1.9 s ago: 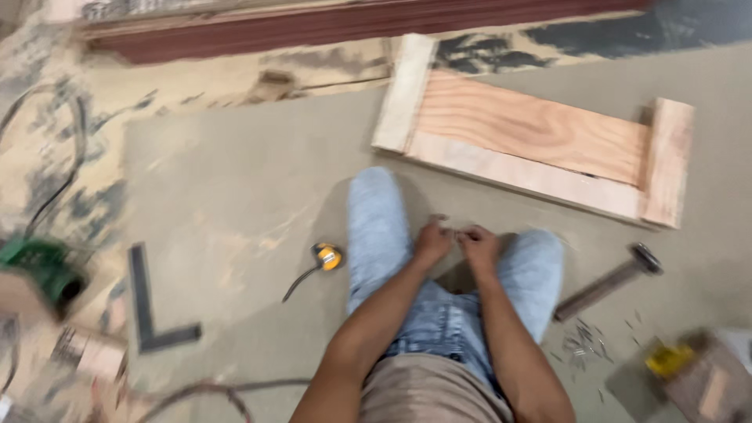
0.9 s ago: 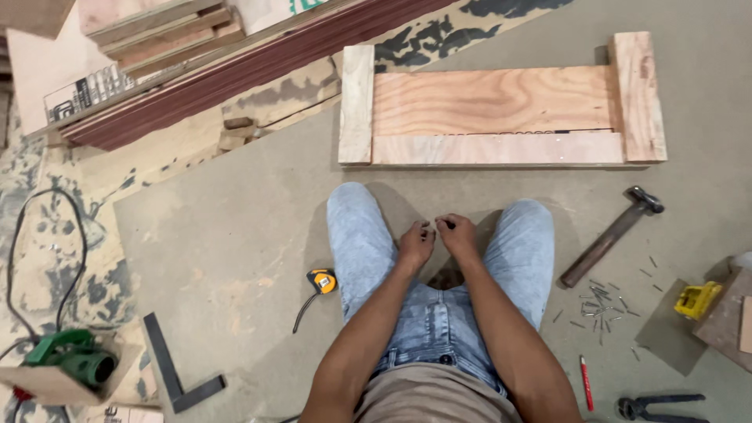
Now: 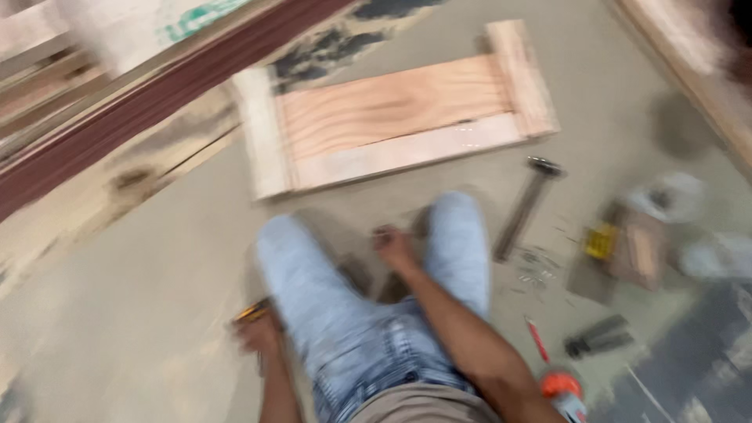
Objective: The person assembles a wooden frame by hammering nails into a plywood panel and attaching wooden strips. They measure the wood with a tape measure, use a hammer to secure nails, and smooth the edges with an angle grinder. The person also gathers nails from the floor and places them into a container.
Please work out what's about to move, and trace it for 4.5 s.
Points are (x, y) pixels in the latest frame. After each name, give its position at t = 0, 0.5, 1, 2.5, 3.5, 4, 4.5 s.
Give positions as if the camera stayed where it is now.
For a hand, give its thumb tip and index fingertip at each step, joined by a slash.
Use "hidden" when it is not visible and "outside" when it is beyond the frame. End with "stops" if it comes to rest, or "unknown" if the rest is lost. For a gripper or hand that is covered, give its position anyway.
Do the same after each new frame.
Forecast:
yellow tape measure: (253, 313) (383, 240) (352, 262) (329, 43) outside hidden hidden
left hand: (278, 299)/(252, 296) (364, 234)/(371, 226) (368, 261)/(355, 245) (335, 42)/(327, 43) outside unknown
right hand: (378, 237)/(377, 231) (382, 229)/(376, 224) (406, 226)/(395, 217) (348, 161)/(362, 142) (131, 253)/(120, 223) (132, 273)/(130, 240) (135, 282)/(129, 250)

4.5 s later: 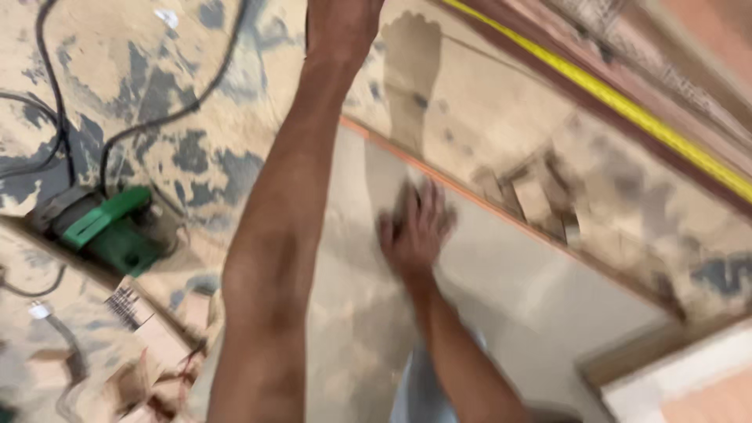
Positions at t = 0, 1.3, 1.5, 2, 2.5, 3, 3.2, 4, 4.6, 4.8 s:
plywood panel with wooden strips: (693, 394) (693, 394) (693, 394) (693, 394) (693, 394) (693, 394) (693, 394) outside outside outside
right hand: (384, 217)/(410, 185) outside outside outside outside outside outside outside outside outside

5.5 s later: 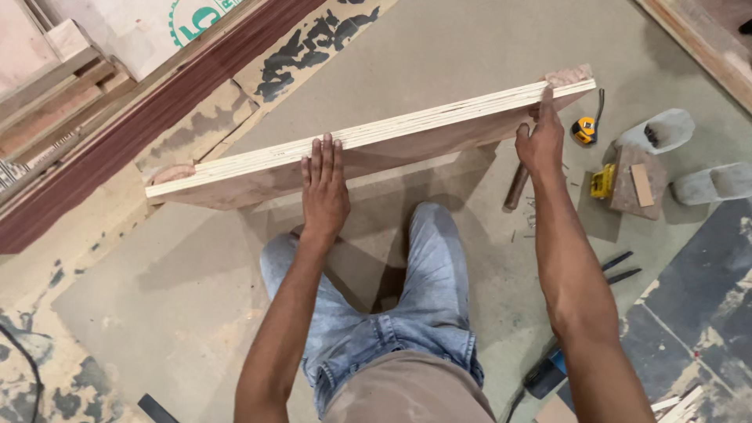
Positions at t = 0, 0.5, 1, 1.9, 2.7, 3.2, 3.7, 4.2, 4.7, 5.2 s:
plywood panel with wooden strips: (382, 147) (380, 135) (356, 139) (330, 173) (326, 179) (339, 161) (365, 152) (406, 156) (370, 146) (482, 101)
blue angle grinder with orange disc: (548, 371) (548, 371) (548, 371) (548, 371) (548, 371) (548, 371) (548, 371) (548, 371) (600, 295) (620, 271)
left hand: (338, 177)/(336, 141) (309, 183)/(259, 171) (303, 184)/(261, 163) (305, 199)/(285, 164) (333, 209)/(314, 183) (323, 205)/(304, 185) (315, 199)/(282, 184) (324, 189)/(302, 172) (328, 157)/(312, 145) (303, 152)/(237, 124)
right hand: (527, 123)/(554, 83) (511, 116)/(525, 77) (445, 131)/(451, 89) (318, 169)/(307, 125) (248, 200)/(229, 160) (389, 161)/(364, 122) (454, 143)/(453, 105) (465, 174)/(485, 151) (575, 305)/(624, 318) (596, 273)/(613, 260)

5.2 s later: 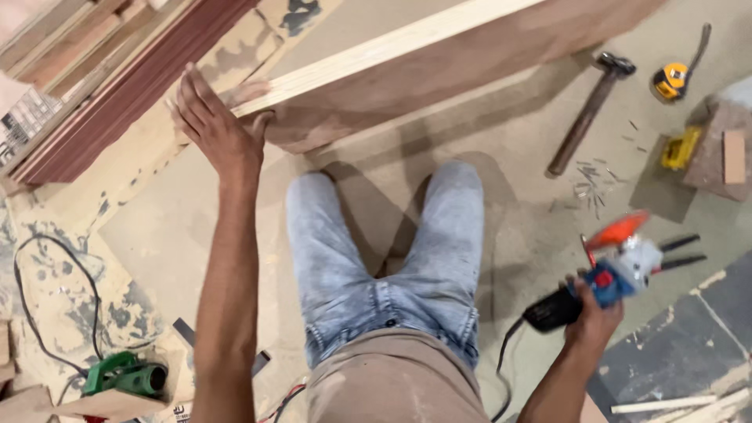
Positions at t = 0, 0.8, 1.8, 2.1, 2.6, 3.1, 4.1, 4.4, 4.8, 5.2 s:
plywood panel with wooden strips: (452, 71) (467, 41) (446, 50) (440, 43) (452, 44) (449, 44) (465, 29) (445, 41) (454, 42) (460, 34)
blue angle grinder with orange disc: (599, 282) (428, 53) (234, 97) (273, 83) (372, 60) (280, 90) (383, 51) (481, 26) (420, 51) (318, 74)
left hand: (273, 117)/(193, 74) (292, 118)/(264, 94) (298, 119)/(280, 95) (291, 116)/(266, 93) (282, 120)/(255, 94) (284, 121)/(260, 97) (280, 124)/(255, 98) (271, 126)/(245, 95) (300, 116)/(266, 75) (307, 115)/(274, 90)
right hand: (578, 283)/(600, 271) (442, 54)/(455, 41) (290, 123)/(309, 79) (321, 112)/(346, 61) (403, 92)/(440, 42) (327, 120)/(349, 69) (409, 91)/(447, 46) (491, 68)/(535, 26) (437, 90)/(468, 44) (359, 109)/(378, 64)

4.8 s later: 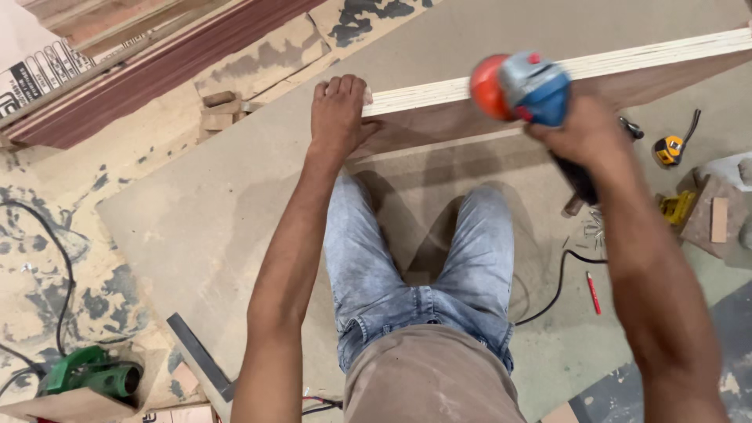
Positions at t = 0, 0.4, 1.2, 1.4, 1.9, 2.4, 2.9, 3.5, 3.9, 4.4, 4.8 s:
plywood panel with wooden strips: (552, 92) (553, 86) (534, 90) (538, 83) (476, 109) (440, 104) (452, 98) (425, 108) (395, 118) (379, 110) (368, 114)
blue angle grinder with orange disc: (541, 96) (444, 98) (632, 85) (674, 80) (661, 102) (535, 89) (428, 85) (614, 91) (684, 105) (709, 128) (681, 133)
left hand: (381, 126)/(362, 82) (385, 126)/(363, 97) (378, 131)/(352, 96) (377, 131)/(353, 95) (291, 136)/(273, 93) (368, 121)/(341, 91) (370, 120)/(345, 93) (356, 128)/(332, 101) (313, 137)/(291, 114) (473, 99)/(509, 83) (524, 95)/(556, 78)
right hand: (528, 130)/(560, 96) (454, 133)/(477, 96) (613, 122)/(653, 88) (649, 118)/(690, 88) (634, 132)/(666, 99) (529, 126)/(559, 90) (442, 122)/(464, 85) (596, 128)/(639, 93) (655, 136)/(694, 113) (679, 144)/(708, 129) (655, 146)/(682, 126)

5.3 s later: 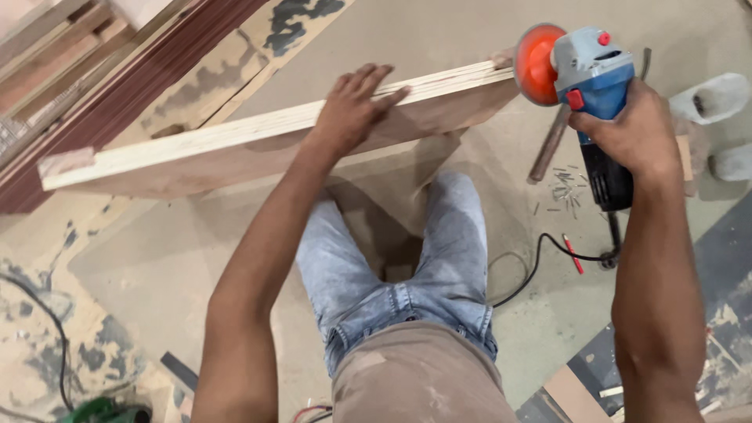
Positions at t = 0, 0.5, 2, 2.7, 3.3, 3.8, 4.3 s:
plywood panel with wooden strips: (294, 139) (302, 117) (289, 138) (288, 130) (280, 134) (297, 137) (291, 134)
blue angle grinder with orange disc: (597, 99) (420, 86) (516, 91) (491, 78) (569, 58) (425, 100) (591, 74)
left hand: (382, 114)/(404, 89) (252, 134)/(202, 85) (323, 141)/(302, 88) (359, 122)/(333, 101) (355, 126)/(327, 104) (367, 127)/(340, 105) (360, 128)/(335, 107)
right hand: (572, 119)/(604, 91) (422, 126)/(448, 82) (506, 129)/(535, 96) (487, 116)/(512, 83) (557, 97)/(586, 71) (439, 135)/(458, 97) (578, 111)/(611, 84)

